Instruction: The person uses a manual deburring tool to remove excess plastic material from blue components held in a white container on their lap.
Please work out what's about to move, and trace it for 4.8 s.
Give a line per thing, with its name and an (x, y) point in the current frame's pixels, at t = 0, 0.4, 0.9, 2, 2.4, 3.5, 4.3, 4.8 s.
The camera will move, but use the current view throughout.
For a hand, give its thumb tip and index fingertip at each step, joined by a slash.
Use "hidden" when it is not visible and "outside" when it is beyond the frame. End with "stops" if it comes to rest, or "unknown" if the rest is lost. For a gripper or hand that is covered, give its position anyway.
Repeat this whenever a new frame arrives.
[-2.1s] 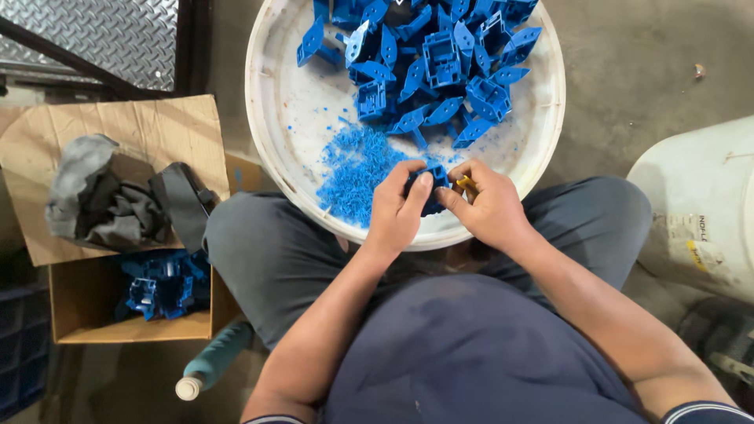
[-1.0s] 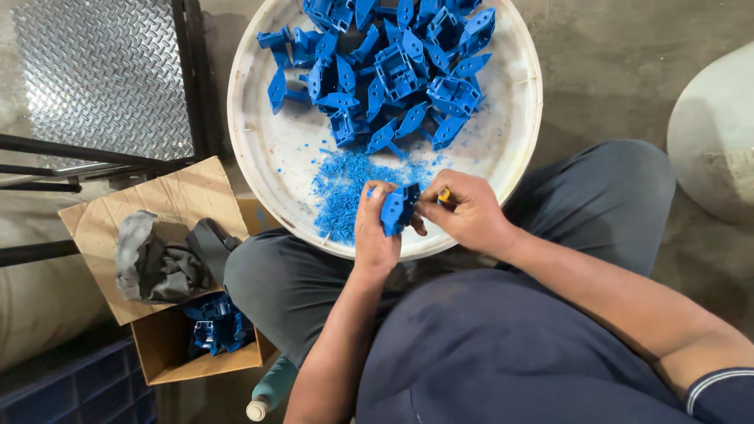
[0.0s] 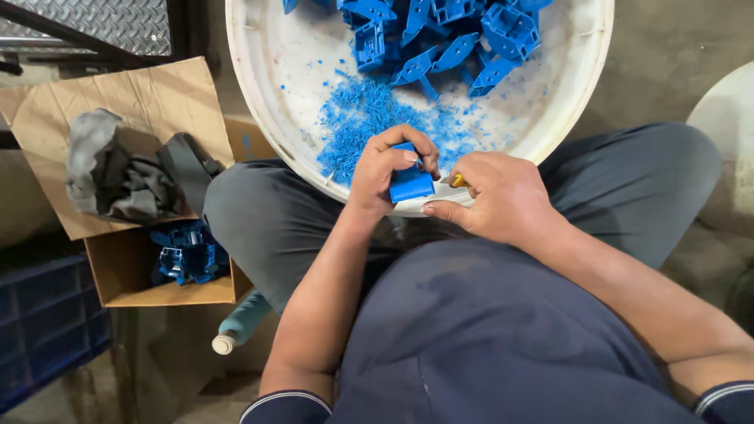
blue plastic component: (410, 180) (414, 181) (416, 180) (417, 171) (426, 170) (406, 135) (397, 136) (397, 140)
yellow utility knife: (457, 180) (457, 179) (460, 182) (461, 164) (464, 155) (431, 161) (426, 161) (425, 157)
left hand: (408, 160)/(424, 157) (414, 157)/(433, 155) (416, 156)/(433, 153) (407, 145)/(420, 146) (409, 141)/(424, 144) (395, 114)/(392, 119) (382, 114)/(379, 123) (382, 118)/(380, 126)
right hand: (429, 214)/(461, 186) (427, 209)/(461, 184) (427, 208)/(464, 188) (448, 176)/(450, 167) (450, 172)/(447, 154) (439, 177)/(427, 169) (430, 182)/(418, 166) (430, 174)/(425, 148)

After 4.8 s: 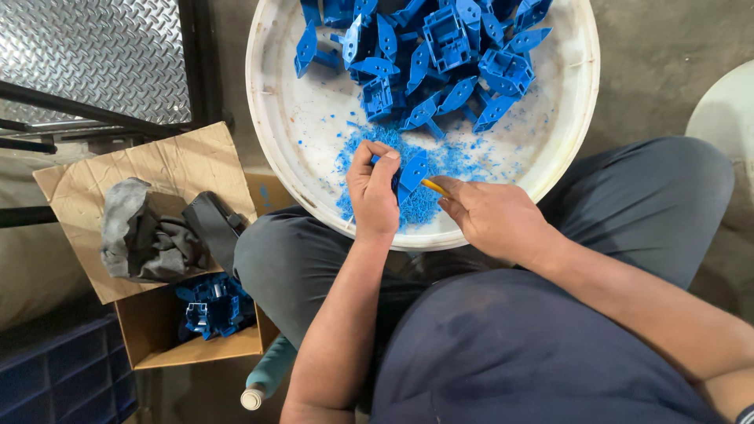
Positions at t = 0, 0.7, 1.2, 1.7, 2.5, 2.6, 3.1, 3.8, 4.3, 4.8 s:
blue plastic component: (408, 173) (407, 174) (406, 180) (393, 187) (410, 172) (406, 168) (410, 176) (405, 184) (407, 181) (386, 193)
yellow utility knife: (435, 187) (436, 187) (438, 188) (444, 188) (438, 178) (435, 179) (434, 197) (430, 208) (433, 197) (424, 205)
left hand: (392, 155)/(391, 162) (391, 156)/(389, 164) (389, 159)/(388, 167) (377, 166)/(375, 171) (392, 164)/(393, 144) (388, 156)/(391, 144) (399, 153)/(395, 157) (395, 162)/(390, 164) (394, 162)/(391, 163) (366, 172)/(364, 170)
right hand: (441, 203)/(434, 179) (440, 202)/(436, 181) (444, 205)/(437, 187) (452, 206)/(448, 201) (448, 192)/(429, 185) (447, 194)/(430, 188) (443, 212)/(439, 195) (438, 223)/(428, 214) (442, 215)/(431, 195) (436, 222)/(430, 211)

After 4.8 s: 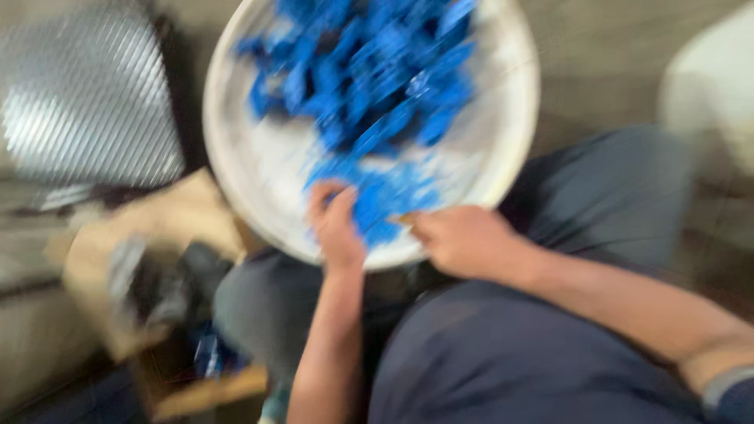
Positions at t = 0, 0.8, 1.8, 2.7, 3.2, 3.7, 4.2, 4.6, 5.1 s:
blue plastic component: (370, 210) (396, 197) (368, 194) (383, 198) stops
yellow utility knife: (404, 219) (427, 168) (408, 190) (405, 205) (408, 198) (408, 190) (417, 196) stops
left hand: (348, 192)/(346, 191) (397, 211)/(393, 189) (401, 228)/(381, 173) (416, 220)/(398, 181) (425, 210)/(398, 179) (429, 201)/(393, 173) (418, 213)/(387, 170) (419, 218)/(393, 175) (418, 217)/(395, 178)
right hand: (417, 235)/(411, 223) (414, 193)/(423, 194) (422, 204)/(413, 186) (420, 212)/(415, 191) (427, 208)/(419, 187) (427, 202)/(417, 181) (426, 204)/(425, 190) stops

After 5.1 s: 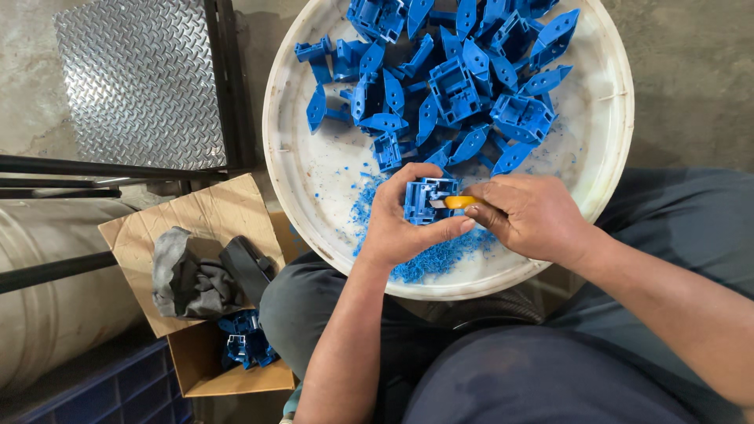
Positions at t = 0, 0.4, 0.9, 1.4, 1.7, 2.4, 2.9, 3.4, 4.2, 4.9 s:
left hand: (468, 225)/(444, 182) (469, 218)/(443, 182) (462, 210)/(437, 174) (454, 213)/(440, 180) (454, 214)/(441, 180) (454, 215)/(442, 181) (459, 212)/(437, 179) (476, 208)/(434, 174) (477, 211)/(442, 179) (468, 213)/(432, 172)
right hand: (469, 214)/(471, 195) (471, 214)/(470, 194) (474, 199)/(468, 191) (470, 200)/(476, 200) (469, 201)/(476, 201) (469, 203)/(474, 202) (468, 204)/(462, 184) (473, 197)/(474, 193) (469, 198)/(473, 202) (472, 205)/(462, 185)

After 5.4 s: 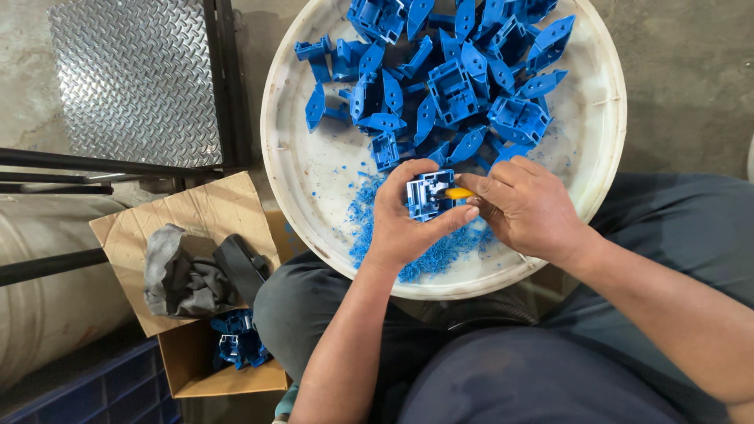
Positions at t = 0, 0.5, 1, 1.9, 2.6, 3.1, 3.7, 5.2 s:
blue plastic component: (430, 196) (432, 194) (431, 195) (432, 200) (433, 202) (433, 198) (436, 204) (475, 162)
yellow utility knife: (458, 193) (460, 193) (460, 193) (462, 197) (458, 205) (460, 196) (457, 209) (554, 144)
left hand: (472, 214)/(438, 172) (474, 213)/(442, 172) (472, 213)/(442, 173) (459, 220)/(447, 179) (464, 228)/(449, 183) (472, 220)/(443, 173) (470, 231)/(451, 184) (438, 175)/(432, 145)
right hand: (478, 208)/(460, 180) (479, 208)/(463, 182) (479, 208)/(461, 182) (470, 208)/(462, 197) (470, 216)/(466, 194) (473, 207)/(465, 189) (471, 215)/(466, 204) (516, 174)/(530, 163)

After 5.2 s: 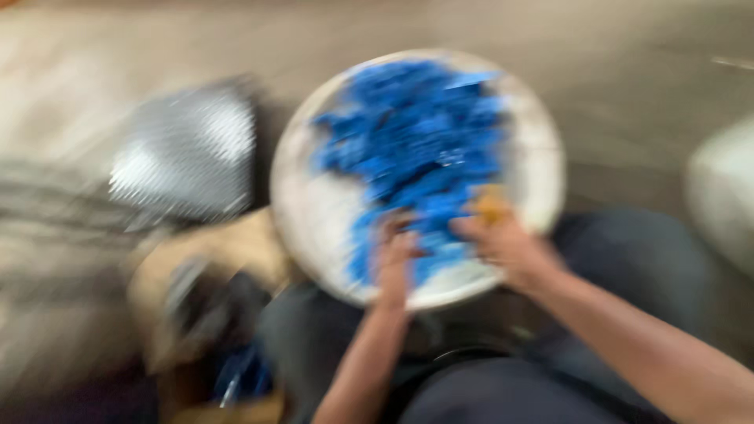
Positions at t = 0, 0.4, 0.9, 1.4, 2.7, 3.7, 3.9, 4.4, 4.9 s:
blue plastic component: (434, 224) (437, 225) (405, 227) (431, 254) (414, 255) (410, 258) (409, 255) (425, 287) (234, 358)
yellow utility knife: (488, 205) (481, 216) (473, 229) (466, 241) (442, 267) (446, 275) (451, 262) (446, 264) hidden
left hand: (407, 236)/(401, 214) (428, 213)/(429, 203) (405, 216)/(405, 216) (427, 242)/(428, 231) (421, 246)/(416, 236) (416, 248)/(401, 239) (410, 245)/(398, 235) (409, 257)/(419, 251) (218, 359)/(212, 355)

